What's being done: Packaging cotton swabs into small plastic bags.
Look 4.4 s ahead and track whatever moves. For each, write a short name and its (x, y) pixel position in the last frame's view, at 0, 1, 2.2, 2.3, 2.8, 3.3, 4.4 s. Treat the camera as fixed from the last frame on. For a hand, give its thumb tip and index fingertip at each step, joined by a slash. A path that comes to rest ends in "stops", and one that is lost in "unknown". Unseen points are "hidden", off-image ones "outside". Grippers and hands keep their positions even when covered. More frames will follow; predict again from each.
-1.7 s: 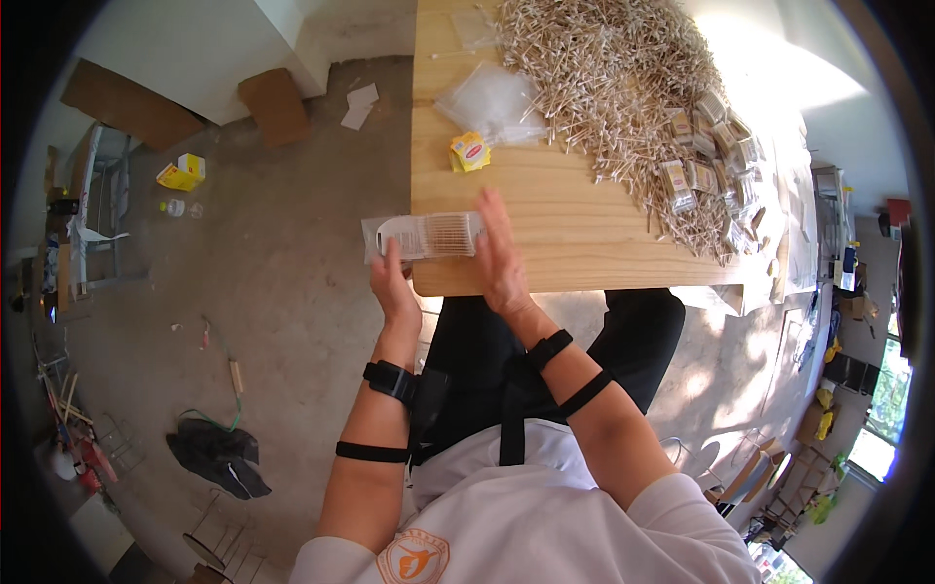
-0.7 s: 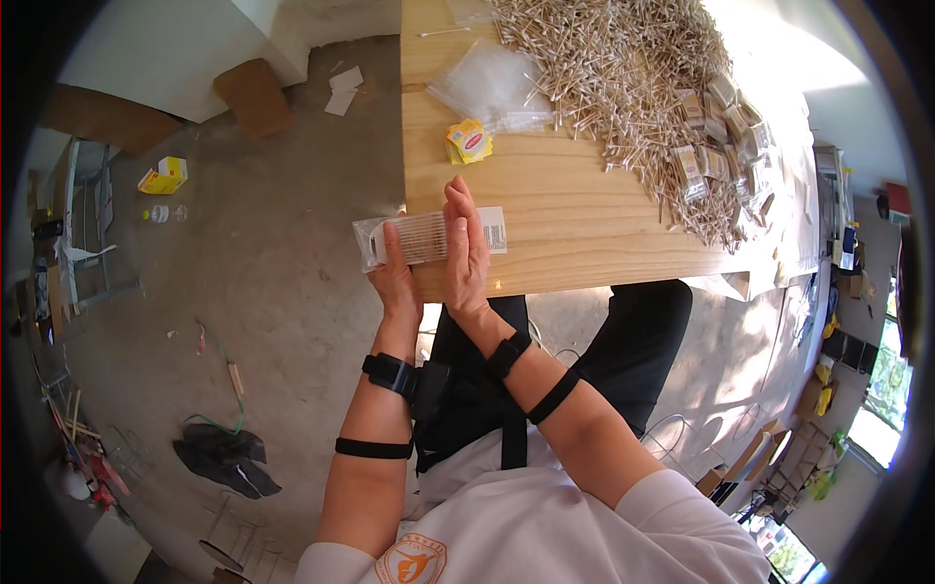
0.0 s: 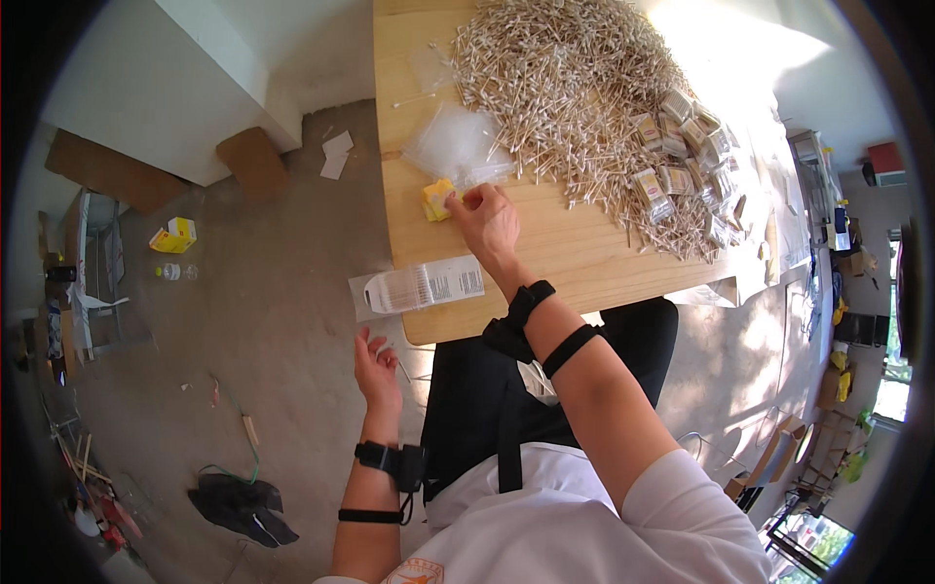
yellow label card: (449, 200) (456, 295) (425, 282) (424, 284) (414, 287) (412, 288) (406, 291)
left hand: (356, 337)/(367, 327) (431, 300)/(430, 302) (376, 289)/(388, 287) stops
right hand: (448, 199)/(469, 203) (469, 292)/(472, 298) (432, 278)/(440, 284) (432, 280)/(439, 286) (433, 272)/(436, 276) (457, 249)/(446, 266) (443, 249)/(436, 272)

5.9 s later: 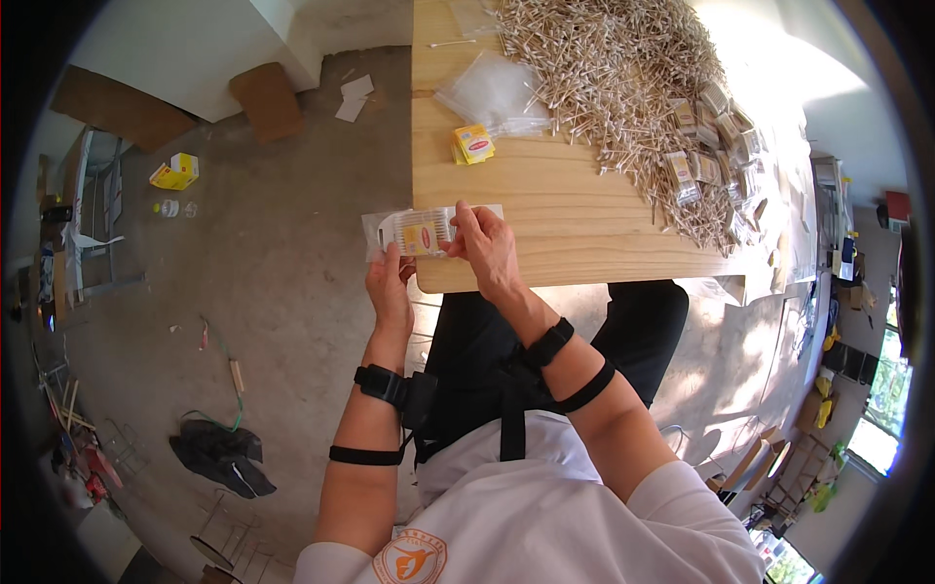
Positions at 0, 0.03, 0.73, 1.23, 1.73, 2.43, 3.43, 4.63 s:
left hand: (394, 243)/(401, 235) (393, 243)/(401, 235) (370, 227)/(395, 227) (378, 223)/(396, 222) (367, 223)/(391, 221) (373, 295)/(390, 306) (560, 223)/(554, 215) (555, 233)/(555, 216)
right hand: (459, 203)/(453, 224) (458, 203)/(452, 225) (472, 202)/(467, 187) (459, 211)/(452, 190) (456, 220)/(449, 196) (571, 205)/(577, 196) (605, 211)/(607, 200) (611, 227)/(605, 226)

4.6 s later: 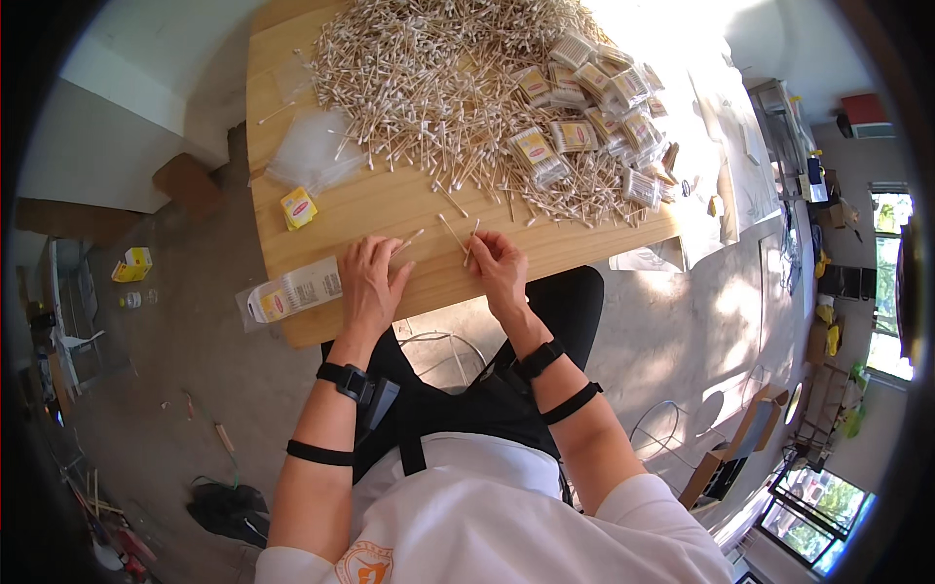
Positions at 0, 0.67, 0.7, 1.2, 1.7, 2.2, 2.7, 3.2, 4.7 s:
small bunch of cotton swabs: (405, 244) (398, 244) (400, 243) (407, 252) (418, 259) stops
left hand: (405, 263)/(398, 247) (403, 264)/(382, 231) (403, 264)/(384, 231) (402, 262)/(394, 251) (410, 263)/(403, 259) (405, 267)/(394, 230) (397, 263)/(386, 228) (400, 262)/(391, 227) (411, 265)/(402, 234)
right hand: (471, 236)/(468, 236) (465, 247)/(478, 242) (464, 246)/(475, 242) (471, 247)/(477, 244) (447, 220)/(454, 220) (452, 223)/(455, 220) (441, 231)/(442, 226) (433, 232)/(436, 227) (433, 213)/(443, 209)

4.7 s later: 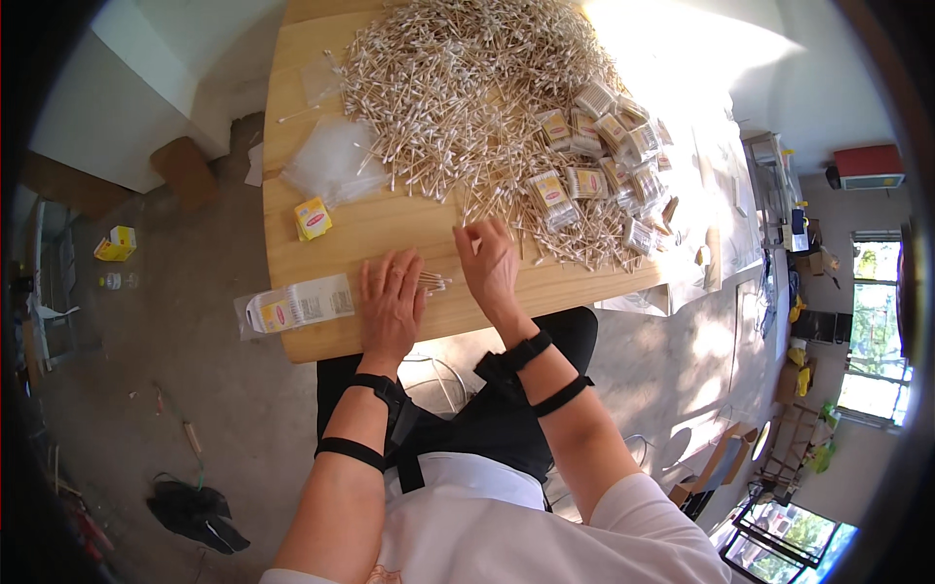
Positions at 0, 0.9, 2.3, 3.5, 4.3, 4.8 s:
right hand: (450, 242)/(461, 239) (458, 255)/(464, 252) (453, 250)/(457, 247) (475, 237)/(481, 241) (462, 243)/(467, 245) (460, 239)/(465, 241)

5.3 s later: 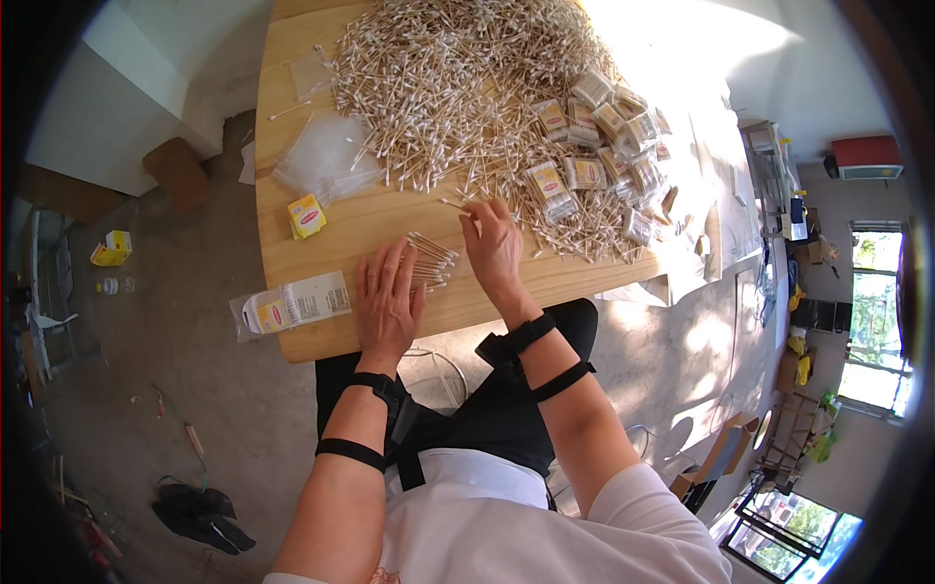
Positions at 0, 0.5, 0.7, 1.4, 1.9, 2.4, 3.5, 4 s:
wooden cotton swab: (462, 207) (454, 214) (461, 227) (468, 344) (508, 418) (496, 306) hidden hidden
left hand: (419, 288)/(412, 249) (421, 289)/(414, 251) (417, 288)/(412, 251) (437, 343)/(432, 314) (457, 411)/(454, 410) (287, 473)/(277, 465) (404, 294)/(401, 219) (377, 248)/(374, 217)
right hand: (465, 217)/(467, 214) (454, 221)/(456, 231) (463, 221)/(457, 233) (463, 345)/(478, 338) (509, 412)/(491, 394) (498, 314)/(495, 305) (466, 265)/(462, 244) (450, 257)/(452, 234)

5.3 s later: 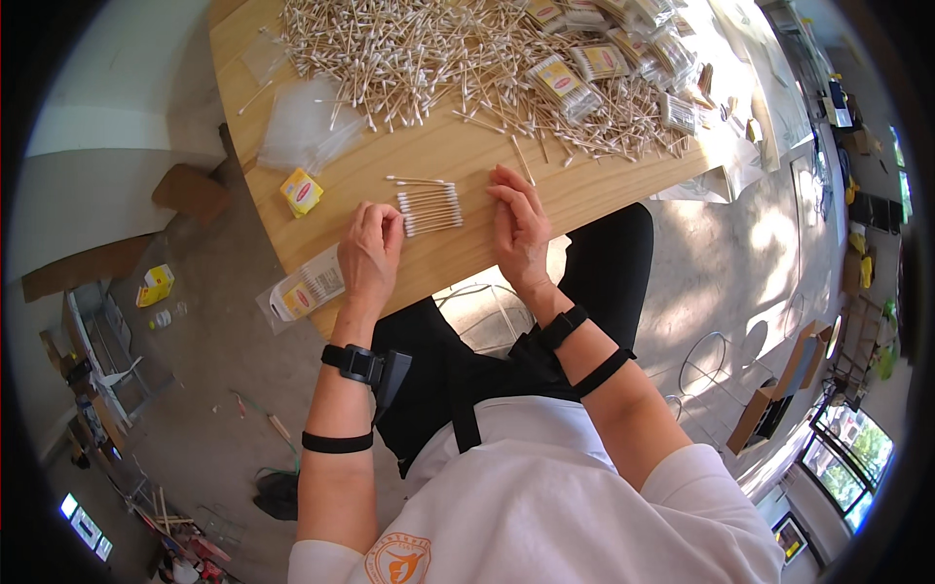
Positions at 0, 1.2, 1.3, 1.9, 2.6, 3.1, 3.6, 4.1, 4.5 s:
wooden cotton swab with loose tip: hidden (431, 284) (445, 296) (410, 453) (421, 417) (441, 447) (457, 470) (463, 460) (460, 449)
left hand: (398, 218)/(392, 219) (370, 363)/(371, 374) (363, 390)/(365, 402) (412, 471)/(412, 416) (408, 440)/(454, 428) (423, 461)/(474, 460) (434, 473)/(491, 496) (433, 459)/(503, 493) (429, 449)/(496, 501)
right hand: (503, 202)/(493, 190) (462, 291)/(443, 222) (476, 299)/(456, 222) (444, 448)/(417, 344) (505, 392)/(451, 350) (452, 455)/(422, 446) (490, 443)/(472, 435) (499, 414)/(481, 401) (585, 312)/(535, 319)

